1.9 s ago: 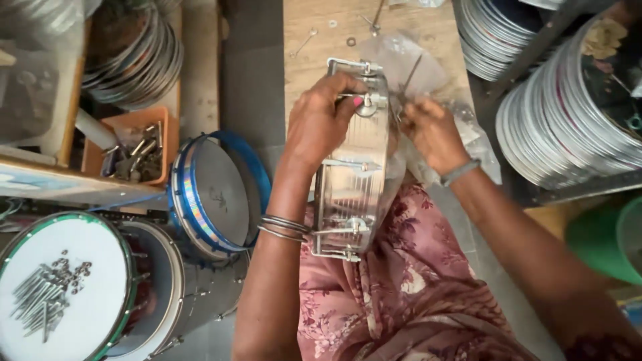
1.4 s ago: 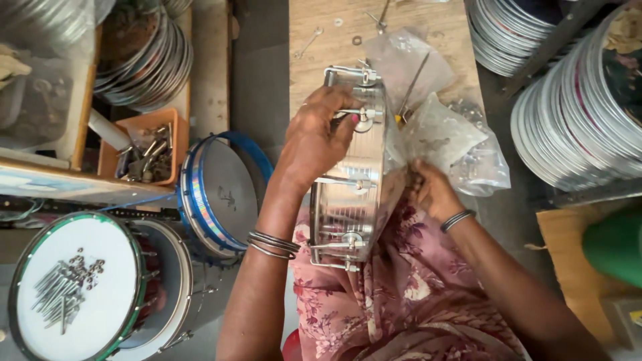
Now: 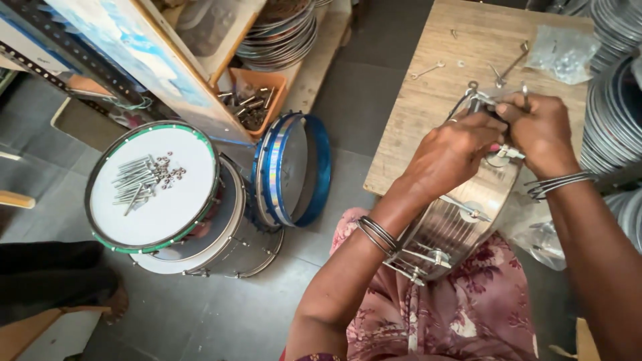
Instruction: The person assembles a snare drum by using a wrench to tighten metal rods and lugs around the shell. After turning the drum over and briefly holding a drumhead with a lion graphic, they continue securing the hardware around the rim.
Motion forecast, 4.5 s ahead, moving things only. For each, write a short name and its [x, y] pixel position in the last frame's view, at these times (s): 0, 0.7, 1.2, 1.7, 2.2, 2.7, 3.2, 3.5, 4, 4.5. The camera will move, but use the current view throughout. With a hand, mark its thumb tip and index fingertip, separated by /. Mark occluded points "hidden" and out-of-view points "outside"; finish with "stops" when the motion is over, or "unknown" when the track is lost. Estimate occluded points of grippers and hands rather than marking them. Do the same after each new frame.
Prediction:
chrome snare drum: [463, 191] [433, 147] [440, 168] [444, 153] [449, 154] [445, 156] [434, 148] [465, 149] [473, 138] [476, 138]
large steel wrench: [522, 105] hidden hidden hidden hidden hidden hidden hidden [632, 185] [548, 137]
left hand: [488, 146]/[499, 142] [464, 154]/[465, 143] [449, 111]/[432, 92] [452, 95]/[443, 85] [460, 93]/[443, 81] [447, 92]/[444, 90] [454, 91]/[448, 89] [483, 93]/[479, 85] [485, 109]/[475, 98] [490, 107]/[477, 104]
right hand: [501, 106]/[495, 106] [382, 103]/[377, 102] [381, 115]/[379, 115] [377, 108]/[376, 108] [379, 101]/[380, 103] [380, 102]/[383, 105] [391, 105]/[394, 109] [461, 138]/[463, 143] outside/[613, 184] [564, 119]/[541, 138]

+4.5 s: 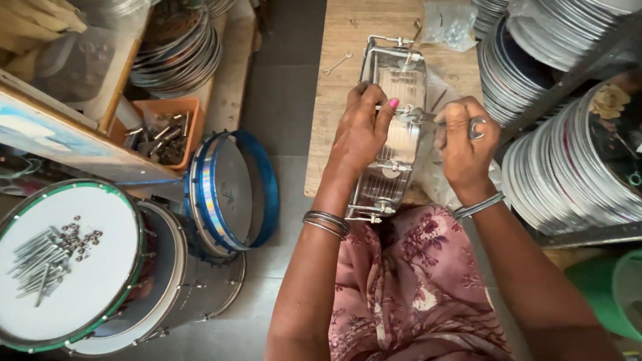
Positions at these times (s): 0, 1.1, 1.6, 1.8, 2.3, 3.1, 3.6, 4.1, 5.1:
large steel wrench: [446, 121] [430, 85] [441, 79] [443, 73] [466, 79] [443, 139] [436, 75] [468, 96] [435, 86]
left hand: [394, 101]/[383, 99] [399, 107]/[387, 105] [397, 106]/[387, 106] [399, 108]/[388, 105] [411, 112]/[400, 109] [404, 106]/[393, 104] [402, 107]/[389, 107] [401, 107]/[387, 109] [403, 111]/[387, 112]
right hand: [454, 102]/[442, 123] [417, 43]/[431, 76] [427, 47]/[439, 58] [429, 49]/[434, 52] [479, 43]/[491, 55] [444, 148]/[447, 146] [419, 47]/[425, 56] [482, 68]/[482, 73] [440, 28]/[450, 54]

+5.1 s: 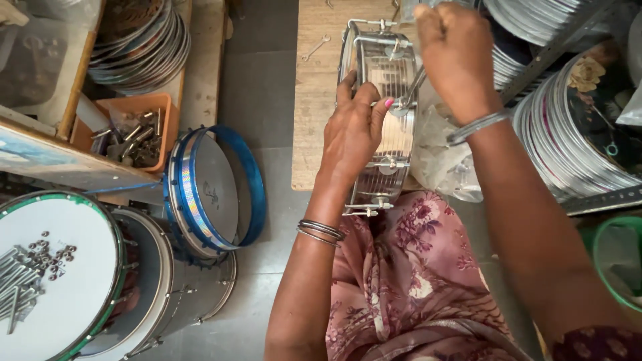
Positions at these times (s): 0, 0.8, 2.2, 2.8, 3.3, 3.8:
large steel wrench: [422, 72] [436, 106] [437, 86] [458, 41] [434, 133] [432, 124]
right hand: [425, 10]/[436, 39] [447, 88]/[445, 92] [449, 43]/[447, 74] outside/[481, 21] [439, 131]/[437, 136] [442, 114]/[443, 133]

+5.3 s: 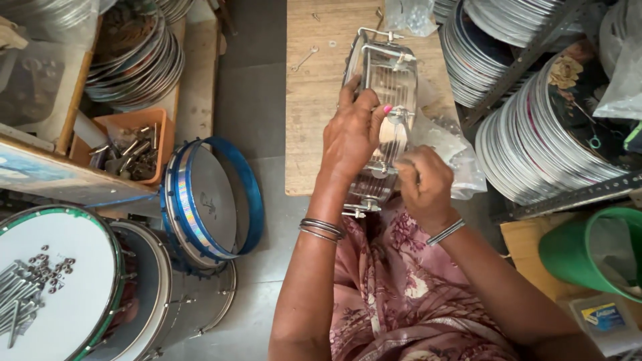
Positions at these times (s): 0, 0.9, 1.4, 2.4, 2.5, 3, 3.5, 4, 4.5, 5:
chrome snare drum: [381, 124] [374, 128] [378, 132] [370, 147] [371, 148] [372, 145] [374, 145] [376, 144] stops
large steel wrench: [409, 148] [415, 75] [417, 92] [461, 105] [453, 99] [421, 108] [425, 96] [419, 102] [427, 83] [432, 77]
left hand: [388, 104]/[375, 105] [378, 110]/[366, 109] [376, 124]/[367, 124] [374, 101]/[369, 92] [373, 102]/[367, 91] [375, 96]/[368, 82] [379, 93]/[367, 82] [382, 90]/[373, 79] [379, 107]/[384, 101] [383, 112]/[380, 105]
right hand: [402, 159]/[404, 161] [395, 52]/[402, 80] [391, 82]/[401, 109] [482, 66]/[478, 98] [475, 62]/[471, 91] [440, 84]/[437, 95] [445, 81]/[444, 94] [427, 95]/[428, 103] [438, 21]/[439, 52] [455, 6]/[446, 32]

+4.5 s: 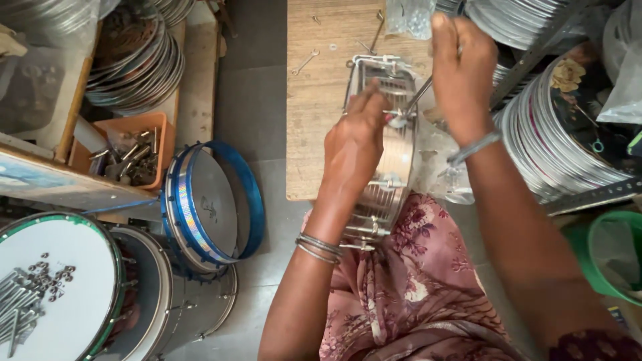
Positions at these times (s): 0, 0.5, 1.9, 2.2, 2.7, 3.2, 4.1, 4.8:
large steel wrench: [426, 86] [432, 80] [421, 124] [422, 120] [426, 87] [437, 106] [431, 91] [432, 121]
right hand: [437, 25]/[438, 55] [454, 9]/[445, 35] [424, 127]/[424, 129] [432, 118]/[429, 128] [429, 45]/[436, 72] [453, 71]/[458, 97] [435, 59]/[444, 81] [435, 104]/[457, 122]

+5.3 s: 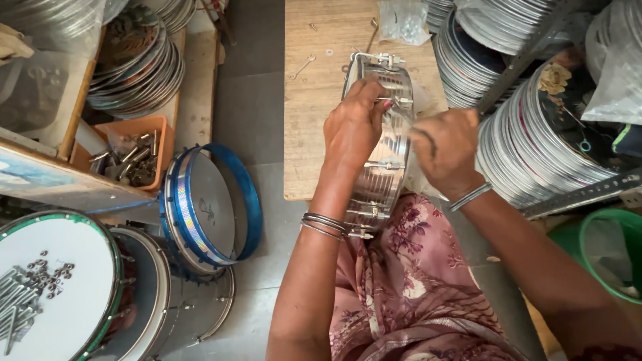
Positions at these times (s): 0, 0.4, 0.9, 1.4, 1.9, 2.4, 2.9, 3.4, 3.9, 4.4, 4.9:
large steel wrench: [413, 126] [432, 108] [436, 90] [430, 84] [435, 99] [416, 119] [427, 114] [423, 108] [431, 84] [443, 94] [435, 104]
left hand: [384, 101]/[382, 92] [389, 97]/[385, 88] [388, 101]/[389, 95] [385, 111]/[385, 102] [386, 108]/[384, 100] [386, 101]/[384, 92] [389, 95]/[387, 87] [386, 95]/[386, 88] [386, 109]/[387, 102] [371, 116]/[374, 108] [384, 107]/[384, 97]
right hand: [411, 128]/[418, 130] [442, 101]/[444, 100] [452, 60]/[450, 60] [434, 52]/[429, 55] [454, 67]/[450, 62] [428, 123]/[423, 118] [438, 116]/[438, 109] [434, 106]/[430, 98] [445, 43]/[437, 41] [471, 63]/[467, 66] [456, 74]/[450, 64]

